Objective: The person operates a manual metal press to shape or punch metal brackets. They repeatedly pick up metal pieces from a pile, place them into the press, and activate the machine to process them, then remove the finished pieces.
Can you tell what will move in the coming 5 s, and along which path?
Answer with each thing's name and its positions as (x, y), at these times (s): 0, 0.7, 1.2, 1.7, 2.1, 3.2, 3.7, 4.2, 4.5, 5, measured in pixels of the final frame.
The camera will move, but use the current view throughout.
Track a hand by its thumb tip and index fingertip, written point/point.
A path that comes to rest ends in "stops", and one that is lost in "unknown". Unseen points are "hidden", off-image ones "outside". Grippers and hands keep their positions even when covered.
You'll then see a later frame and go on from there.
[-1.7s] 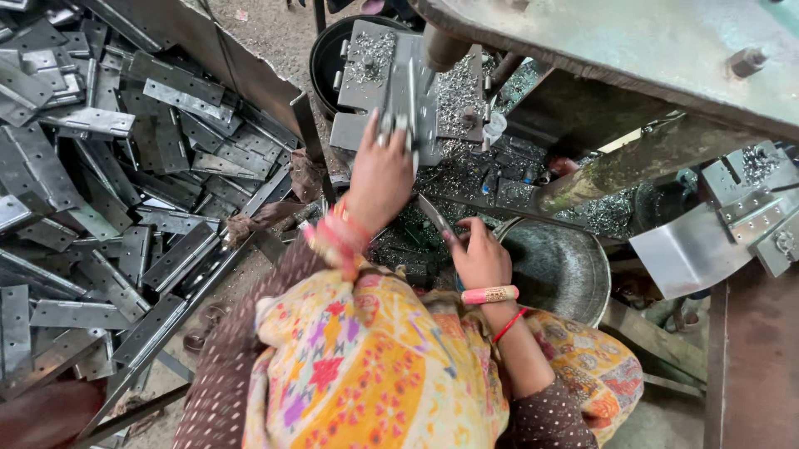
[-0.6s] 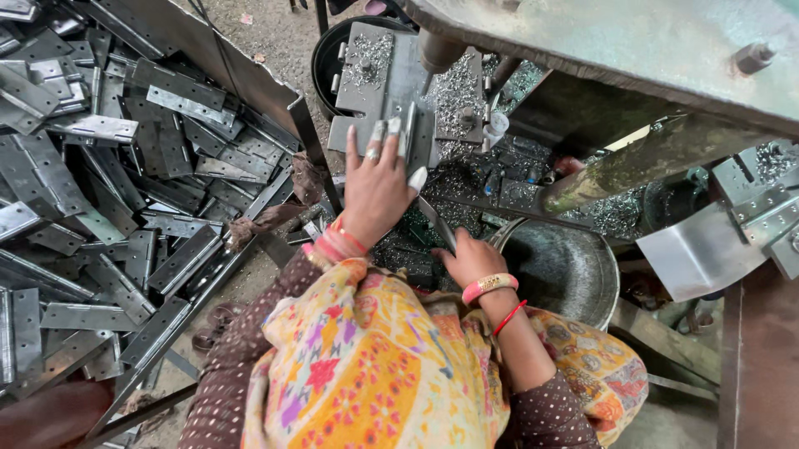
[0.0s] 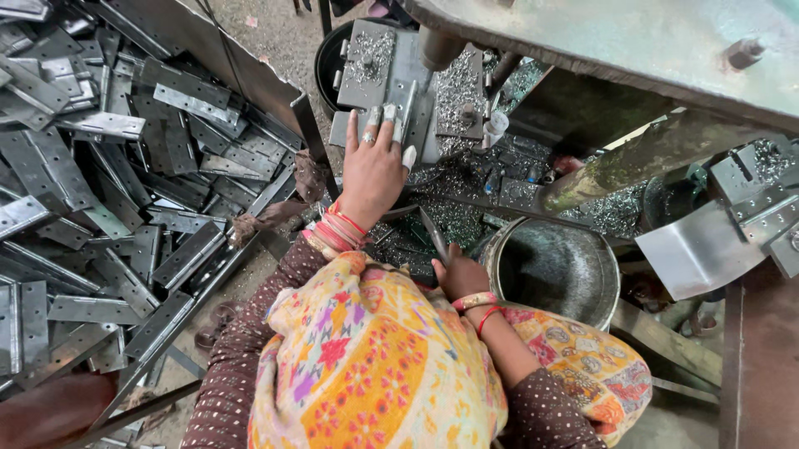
steel hinge: (407, 115) (407, 97) (413, 76) (411, 61) (415, 55) stops
steel hinge: hidden hidden hidden hidden hidden (154, 229) (278, 150) (419, 142) (414, 125) (411, 114)
metal press lever handle: (434, 236) (431, 233) (436, 233) (440, 226) (438, 226) (448, 221) (456, 232) (449, 223) (440, 236) (442, 227)
left hand: (408, 154)/(393, 144) (404, 141)/(391, 133) (406, 138)/(399, 138) (405, 117)/(394, 115) (360, 136)/(355, 114) (186, 246)/(184, 230) (246, 165)/(250, 139) (424, 191)/(408, 174) (421, 163)/(402, 153) (409, 159)/(394, 153)
right hand: (434, 260)/(453, 256) (431, 259)/(452, 255) (431, 262)/(449, 259) (436, 252)/(458, 249) (439, 255)/(454, 248) (446, 248)/(468, 252) (451, 254)/(475, 250) (446, 252)/(472, 246) (440, 267)/(462, 263) (443, 258)/(467, 255)

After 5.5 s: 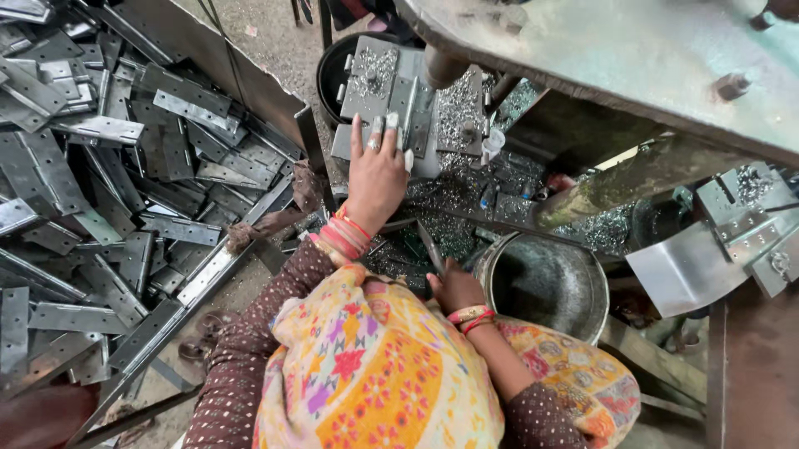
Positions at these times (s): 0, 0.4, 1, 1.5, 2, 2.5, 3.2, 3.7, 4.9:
steel hinge: (409, 115) (419, 92) (418, 80) (419, 85) (427, 175) (388, 124) (408, 119) (410, 111) (413, 83)
metal press lever handle: (431, 247) (433, 241) (440, 233) (439, 237) (436, 230) (438, 226) (430, 237) (431, 244) (438, 231)
left hand: (405, 156)/(395, 152) (417, 136)/(408, 136) (407, 127)/(399, 127) (413, 132)/(403, 132) (413, 184)/(411, 172) (405, 156)/(373, 140) (406, 164)/(393, 153) (409, 143)/(396, 137) (409, 139)/(398, 142)
right hand: (430, 272)/(448, 267) (434, 267)/(452, 263) (437, 259)/(460, 258) (441, 261)/(461, 256) (452, 236)/(474, 224) (449, 241)/(468, 228) (430, 263)/(448, 261) (432, 267)/(450, 264) (435, 259)/(459, 255)

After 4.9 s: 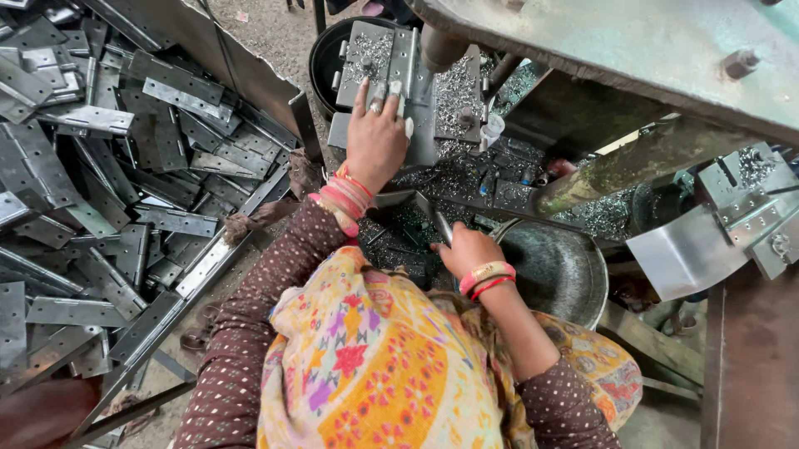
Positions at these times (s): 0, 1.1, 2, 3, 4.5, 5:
steel hinge: hidden hidden (392, 124) (406, 125) (413, 87) (422, 58)
metal press lever handle: (438, 221) (436, 227) (443, 227) (431, 244) (432, 239) (436, 233)
left hand: (407, 126)/(396, 130) (103, 219)/(72, 218) (400, 161)/(395, 160) (407, 168)/(394, 161) (410, 144)/(400, 145) (403, 116)/(397, 122)
right hand: (435, 249)/(460, 244) (432, 255)/(449, 257) (444, 255)/(465, 254) (431, 271)/(450, 268) (434, 265)/(455, 262) (434, 265)/(451, 261)

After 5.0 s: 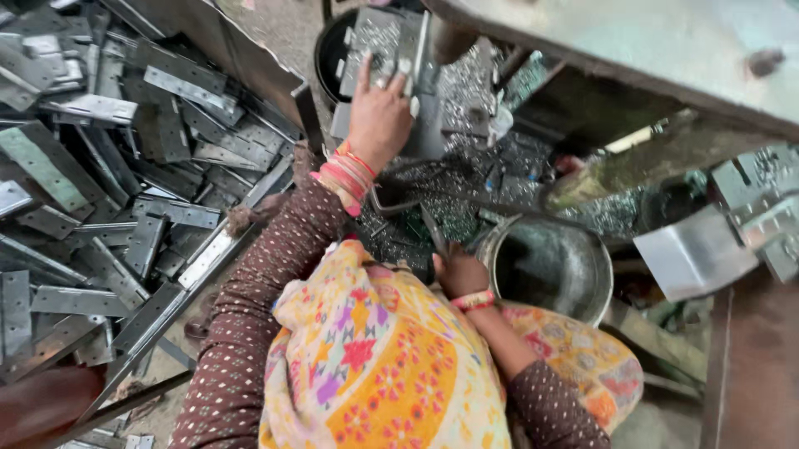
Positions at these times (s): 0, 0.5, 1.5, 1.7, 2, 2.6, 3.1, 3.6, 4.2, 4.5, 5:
steel hinge: (421, 52) (417, 146) (412, 143) (416, 122) (411, 112) (412, 99) (419, 87) (413, 88) (420, 67) (414, 60) (414, 60)
metal press lever handle: (433, 229) (442, 227) (441, 231) (440, 225) (431, 232) (429, 237) (441, 225) (433, 237) (448, 240) (439, 225) (435, 228)
left hand: (402, 111)/(396, 117) (412, 187)/(408, 176) (408, 190)/(396, 163) (418, 175)/(404, 156) (407, 157)/(395, 145) (406, 141)/(395, 133) (418, 132)/(407, 137) (407, 143)/(397, 143) (410, 136)/(406, 127) (252, 190)/(244, 167) (163, 257)/(162, 240)
right hand: (431, 261)/(448, 258) (441, 247)/(464, 250) (439, 252)/(462, 253) (439, 252)/(460, 252) (430, 263)/(446, 263) (432, 260)/(448, 258) (439, 253)/(462, 251) (431, 261)/(452, 258) (434, 263)/(451, 264) (437, 253)/(462, 257) (434, 254)/(460, 259)

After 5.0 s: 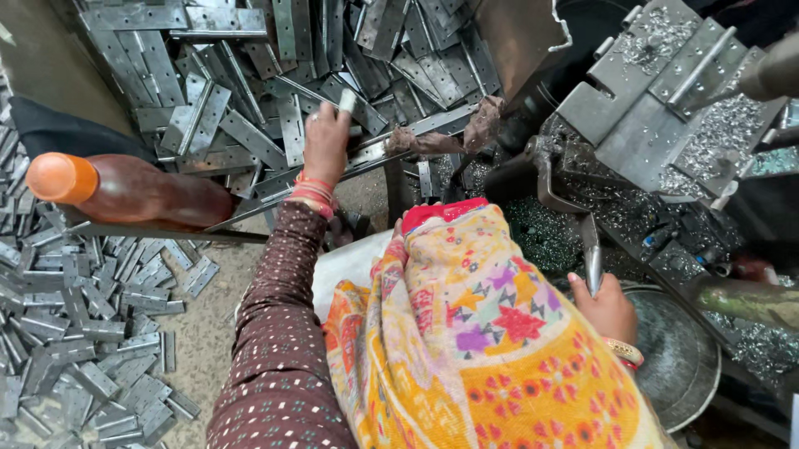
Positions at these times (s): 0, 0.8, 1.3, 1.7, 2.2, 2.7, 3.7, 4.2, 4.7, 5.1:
steel hinge: (335, 107) (636, 107) (639, 128) (632, 154) (668, 132) (658, 141) (682, 117) (683, 115) (692, 106) (710, 84)
metal press lever handle: (591, 252) (595, 261) (589, 258) (591, 260) (589, 255) (575, 262) (586, 253) (589, 252) (567, 263) (581, 259)
left hand: (336, 134)/(344, 119) (629, 112)/(652, 102) (617, 164)/(639, 149) (596, 192)/(598, 159) (639, 174)/(634, 147) (617, 179)/(618, 154) (642, 160)/(631, 144) (638, 158)/(628, 148) (639, 161)/(625, 155) (659, 129)/(635, 124)
right hand: (573, 276)/(594, 297) (576, 285)/(597, 299) (572, 283)/(594, 297) (574, 282)/(594, 296) (575, 281)/(594, 296) (560, 284)/(578, 298) (571, 279)/(590, 292) (573, 280)/(595, 293) (554, 285)/(570, 295) (565, 280)/(584, 294)

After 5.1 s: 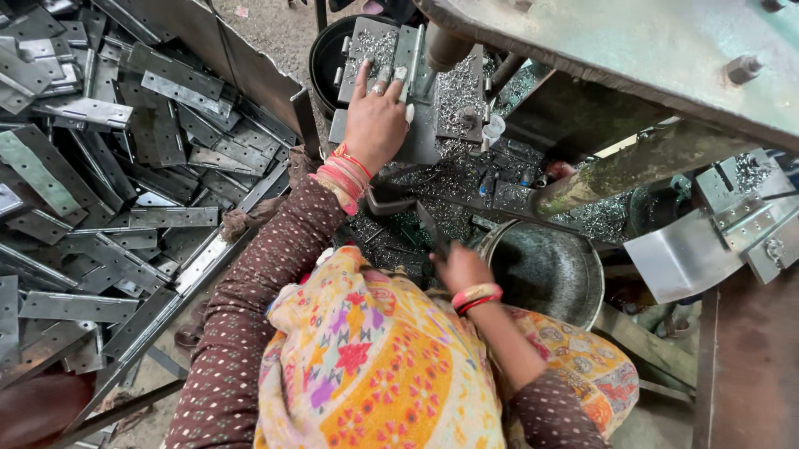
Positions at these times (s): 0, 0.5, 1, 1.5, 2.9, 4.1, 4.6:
steel hinge: (416, 65) (418, 67) (431, 167) (396, 115) (408, 92) (416, 70) (402, 52)
left hand: (408, 110)/(392, 114) (407, 114)/(400, 115) (417, 185)/(418, 170) (392, 134)/(387, 115) (410, 126)/(395, 120) (409, 128)/(400, 126) (397, 154)/(397, 140)

